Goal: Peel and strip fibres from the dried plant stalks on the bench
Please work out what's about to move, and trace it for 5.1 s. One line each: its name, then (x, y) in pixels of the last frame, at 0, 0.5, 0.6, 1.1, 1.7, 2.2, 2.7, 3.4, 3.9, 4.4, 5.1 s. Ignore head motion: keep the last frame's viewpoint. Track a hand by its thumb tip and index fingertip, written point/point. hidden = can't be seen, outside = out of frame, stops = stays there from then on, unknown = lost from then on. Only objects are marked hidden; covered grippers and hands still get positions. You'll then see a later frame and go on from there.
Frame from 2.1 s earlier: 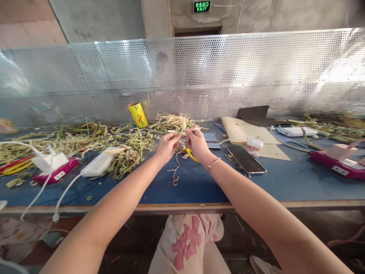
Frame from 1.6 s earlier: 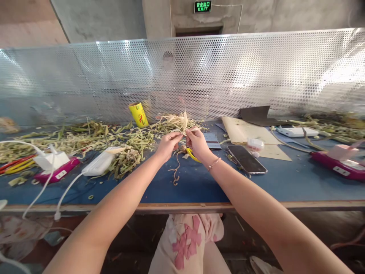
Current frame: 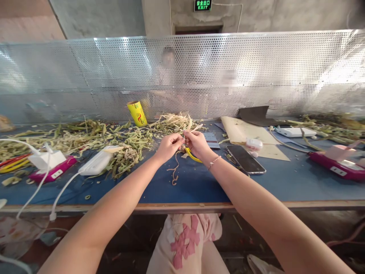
pale dried plant stalk piece: (183, 135) (180, 132) (179, 132) (181, 130) (175, 134) (182, 137) (184, 135) (182, 133) (182, 132) (177, 132) (178, 133)
left hand: (187, 140)/(181, 148) (181, 131)/(178, 140) (180, 130)/(177, 139) (178, 131)/(176, 139) (171, 129)/(173, 137) (179, 132)/(180, 132) (185, 139)/(184, 140) (183, 135)/(179, 138) (184, 138)/(181, 140) (174, 131)/(173, 133) (177, 135)/(172, 133)
right hand: (182, 130)/(187, 137) (181, 133)/(184, 136) (179, 134)/(182, 137) (182, 131)/(187, 139) (178, 135)/(179, 142) (183, 129)/(187, 139) (184, 129)/(187, 137) (186, 130)/(188, 136) (185, 130)/(186, 132) (181, 141)/(179, 134) (186, 135)/(183, 131)

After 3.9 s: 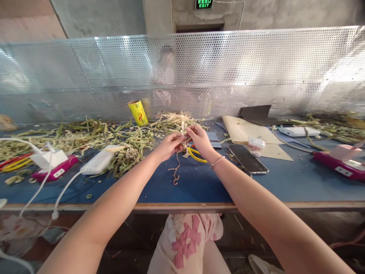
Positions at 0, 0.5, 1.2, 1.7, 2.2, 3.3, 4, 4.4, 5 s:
left hand: (185, 137)/(182, 139) (175, 130)/(174, 132) (178, 134)/(173, 132) (183, 142)/(179, 130) (173, 129)/(172, 129) (182, 144)/(184, 147) (183, 132)/(182, 134) (183, 132)/(184, 133) (185, 138)/(182, 140)
right hand: (186, 129)/(187, 132) (182, 140)/(181, 133) (187, 134)/(184, 130) (183, 134)/(184, 136) unknown

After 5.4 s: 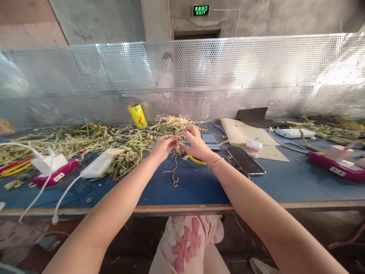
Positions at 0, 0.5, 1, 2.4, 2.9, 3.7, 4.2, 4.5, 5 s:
left hand: (178, 138)/(176, 139) (181, 141)/(180, 140) (183, 139)/(181, 142) (182, 137)/(182, 141) (182, 136)/(180, 140) (181, 135)/(176, 139) (185, 139)/(181, 142) stops
right hand: (182, 144)/(179, 136) (181, 139)/(181, 140) (183, 135)/(185, 140) (181, 140)/(182, 142) (181, 137)/(181, 137) (184, 136)/(184, 139) (181, 136)/(179, 138) (180, 135)/(180, 138) (183, 134)/(184, 137)

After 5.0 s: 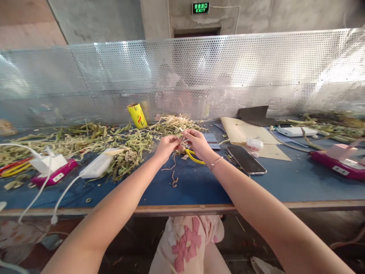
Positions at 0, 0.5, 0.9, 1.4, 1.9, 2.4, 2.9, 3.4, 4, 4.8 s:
left hand: (185, 139)/(182, 141) (182, 141)/(181, 141) (177, 142)/(180, 140) (180, 143)/(181, 138) (184, 141)/(182, 138) (180, 144)/(182, 139) (183, 142)/(182, 139) (183, 138)/(181, 138) (179, 135)/(177, 135) (180, 135)/(175, 137)
right hand: (182, 133)/(184, 136) (179, 140)/(183, 137) (180, 142)/(182, 140) (181, 141)/(183, 139) (183, 140)/(183, 139) (180, 141)/(182, 140) (181, 140)/(184, 138) (181, 138)/(183, 137) (183, 135)/(184, 140) (183, 134)/(181, 135)

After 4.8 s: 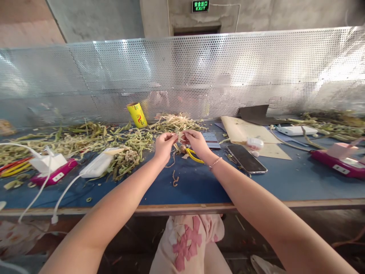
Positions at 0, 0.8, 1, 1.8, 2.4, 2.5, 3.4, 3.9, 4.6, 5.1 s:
right hand: (183, 133)/(181, 134) (182, 133)/(183, 136) (183, 133)/(185, 135) (183, 134)/(186, 134) (181, 135)/(183, 135) (181, 136)/(181, 135) (182, 137)/(183, 135) (181, 137)/(181, 136) (180, 137)/(181, 136) (179, 140)/(181, 136)

